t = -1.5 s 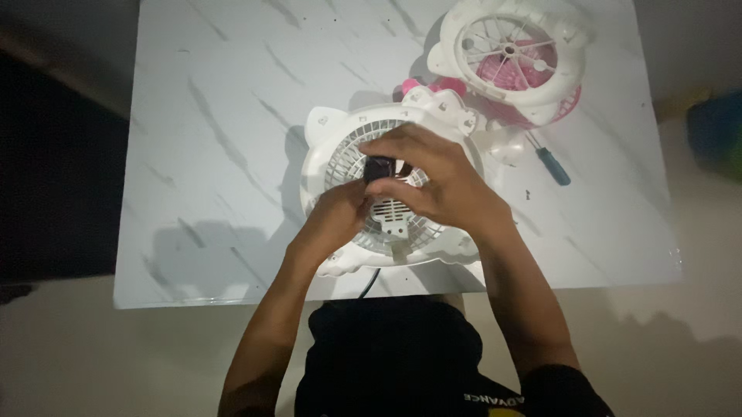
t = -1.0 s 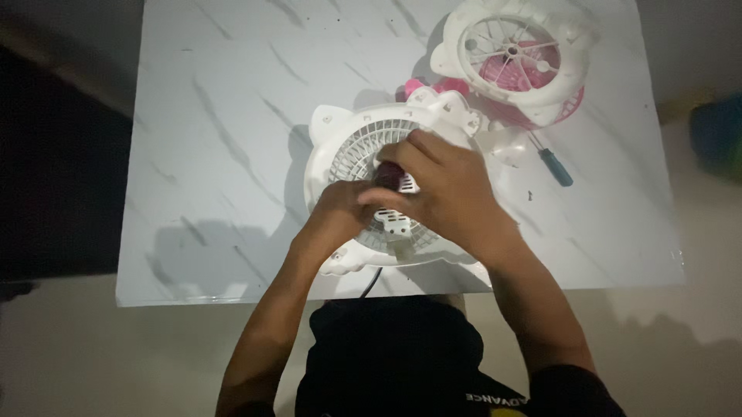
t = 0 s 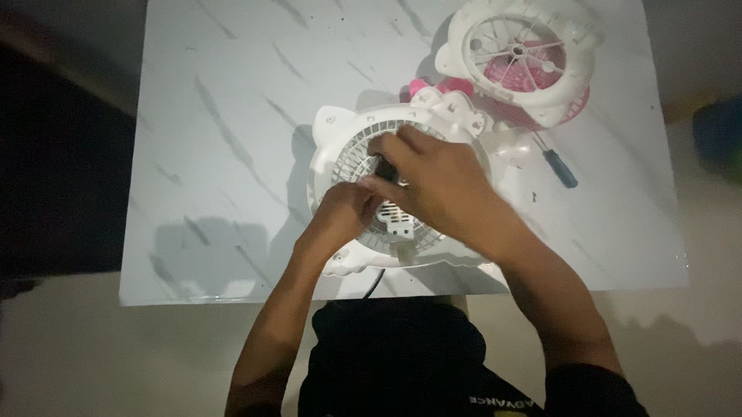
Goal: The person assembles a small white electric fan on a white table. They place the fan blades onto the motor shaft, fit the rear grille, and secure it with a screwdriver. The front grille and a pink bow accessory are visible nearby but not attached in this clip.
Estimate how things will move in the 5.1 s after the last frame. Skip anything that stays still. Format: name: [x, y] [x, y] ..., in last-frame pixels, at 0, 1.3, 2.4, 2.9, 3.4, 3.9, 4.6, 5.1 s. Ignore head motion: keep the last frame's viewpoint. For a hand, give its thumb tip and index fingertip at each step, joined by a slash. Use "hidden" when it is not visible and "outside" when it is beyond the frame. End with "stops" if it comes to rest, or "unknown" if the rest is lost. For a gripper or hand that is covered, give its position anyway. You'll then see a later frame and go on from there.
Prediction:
red and black screwdriver: [384, 173] [398, 191] [401, 186] [394, 182] [391, 185] [387, 190] [387, 190] [386, 184]
left hand: [379, 199]/[375, 201] [346, 197]/[324, 159] [342, 199]/[323, 160] stops
right hand: [370, 186]/[381, 150] [397, 209]/[376, 157] [412, 201]/[424, 186] [400, 177]/[431, 164] [383, 190]/[374, 151] [382, 208]/[356, 168] [392, 201]/[397, 188] [393, 193]/[409, 167]

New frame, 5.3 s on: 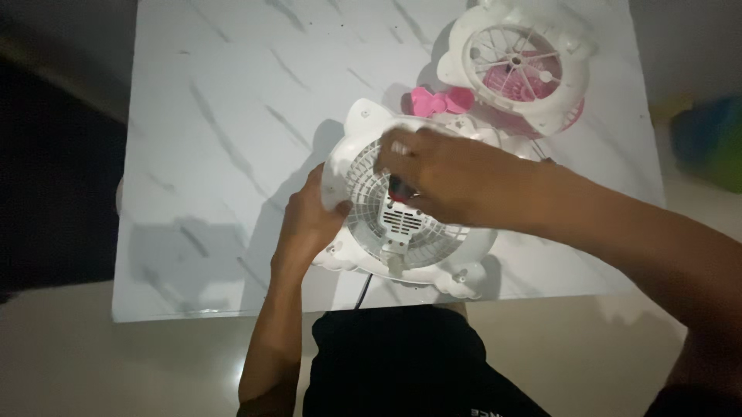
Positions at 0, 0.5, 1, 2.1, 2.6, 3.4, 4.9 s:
red and black screwdriver: [400, 191] [396, 195] [396, 194] [389, 186] [388, 177] [390, 182] [405, 176]
right hand: [393, 206]/[371, 165] [408, 198]/[375, 177] [407, 195]/[374, 188] [386, 203]/[395, 171] [378, 195]/[381, 154] [381, 201]/[378, 159] [399, 196]/[389, 148]

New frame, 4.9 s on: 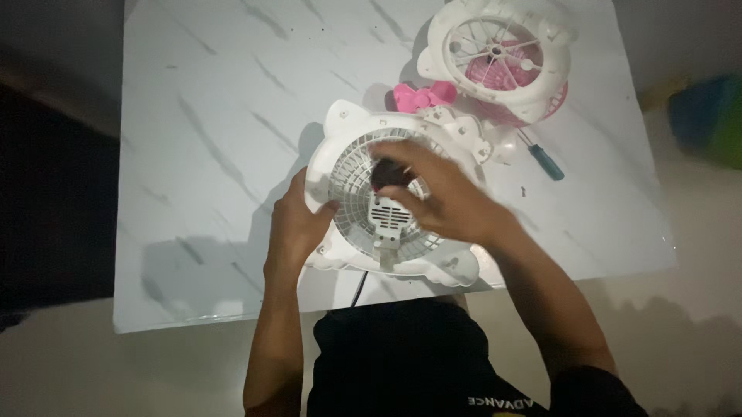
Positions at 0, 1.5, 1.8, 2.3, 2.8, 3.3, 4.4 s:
red and black screwdriver: [387, 177] [411, 183] [417, 180] [418, 188] [419, 183] [425, 184] [425, 196]
left hand: [336, 206]/[309, 171] [393, 211]/[394, 206] [400, 208]/[401, 205] [397, 212]/[401, 205] [396, 211]/[402, 206] [397, 211]/[401, 205] [402, 226]/[399, 208]
right hand: [383, 198]/[370, 151] [398, 209]/[381, 148] [403, 203]/[430, 165] [411, 217]/[394, 176] [400, 198]/[427, 154] [421, 207]/[420, 152] [431, 218]/[404, 180]

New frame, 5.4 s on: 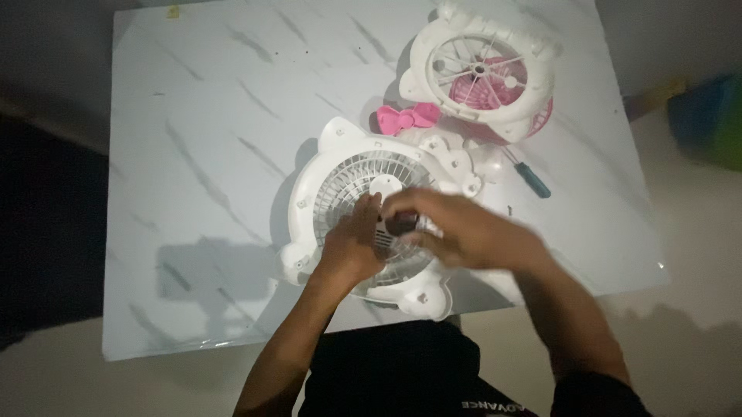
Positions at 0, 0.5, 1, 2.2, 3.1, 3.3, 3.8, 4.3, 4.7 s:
white fan housing with rear grille: [374, 218] [374, 216] [373, 213] [359, 193] [367, 207] stops
red and black screwdriver: [400, 224] [400, 225] [401, 215] [566, 178] [569, 232] [563, 233] [572, 231] [542, 228] [482, 237]
small metal screw: hidden hidden hidden hidden [514, 249] hidden hidden hidden [375, 219]
left hand: [391, 247]/[376, 190] [392, 251]/[370, 192] [390, 252]/[368, 192] [389, 227]/[345, 183] [514, 259]/[512, 244] [515, 260]/[513, 254] [507, 253]/[507, 249] [492, 296]/[499, 290] [361, 212]/[375, 212]
right hand: [395, 242]/[381, 217] [405, 248]/[386, 215] [391, 235]/[393, 197] [618, 193]/[648, 185] [613, 249]/[582, 240] [611, 247]/[577, 238] [617, 248]/[564, 231] [588, 231]/[566, 231] [538, 248]/[532, 234]

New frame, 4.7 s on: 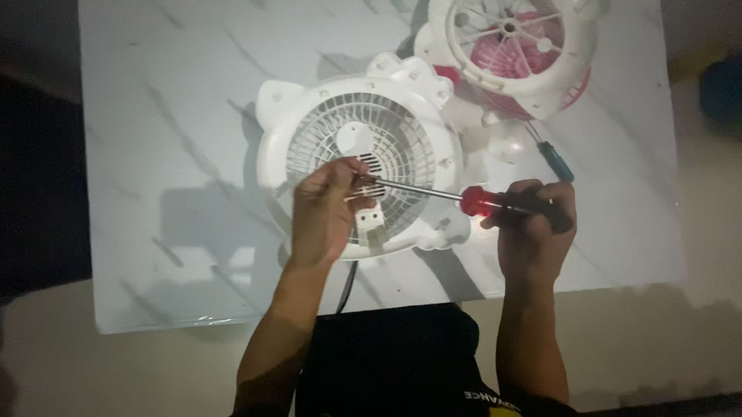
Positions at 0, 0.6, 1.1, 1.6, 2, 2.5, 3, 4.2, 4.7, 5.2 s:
red and black screwdriver: [477, 202] [466, 203] [463, 203] [423, 172] [417, 123] [392, 91] [438, 94] [335, 72] [325, 75] [327, 71]
small metal screw: [358, 175] [360, 166] [358, 165] [321, 124] [331, 121] [340, 126] [340, 111] hidden hidden hidden
left hand: [343, 167]/[360, 167] [343, 163]/[355, 165] [340, 158]/[357, 161] [307, 122]/[319, 118] [334, 125]/[338, 117] [334, 126]/[339, 121] [331, 120]/[337, 104] [336, 112]/[340, 107] [339, 115]/[339, 111] [340, 116]/[337, 110]
right hand: [537, 216]/[533, 201] [514, 219]/[536, 203] [501, 220]/[531, 208] [449, 203]/[516, 186] [444, 136]/[513, 103] [400, 76]/[464, 20] [493, 85]/[563, 45] [322, 79]/outside [305, 79]/[320, 5] [305, 87]/[320, 19]

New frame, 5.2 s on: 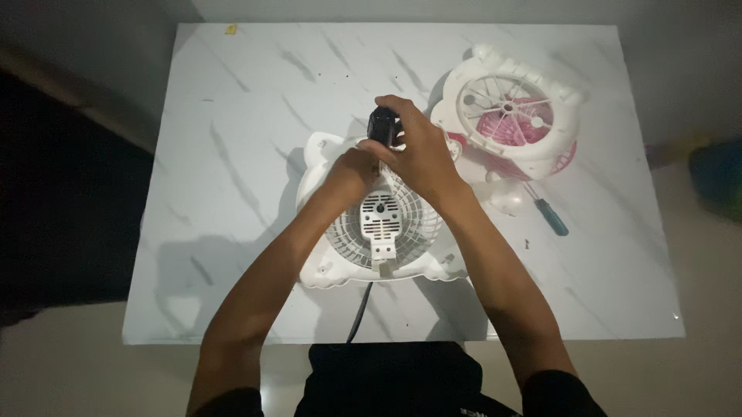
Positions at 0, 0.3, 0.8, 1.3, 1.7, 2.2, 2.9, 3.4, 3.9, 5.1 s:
left hand: [375, 176]/[373, 171] [375, 167]/[383, 165] [380, 162]/[375, 167] [374, 162]/[369, 169] [363, 177]/[364, 174] [373, 169]/[368, 173] [363, 181]/[362, 179] [372, 179]/[373, 173] [377, 185]/[377, 180] [376, 187]/[375, 179]
right hand: [363, 148]/[382, 103] [362, 150]/[387, 101] [357, 132]/[366, 84] [356, 127]/[363, 85] [343, 134]/[345, 83] [356, 130]/[365, 99] [352, 133]/[361, 97] [359, 129]/[361, 81] [365, 144]/[364, 90] [378, 136]/[364, 95]

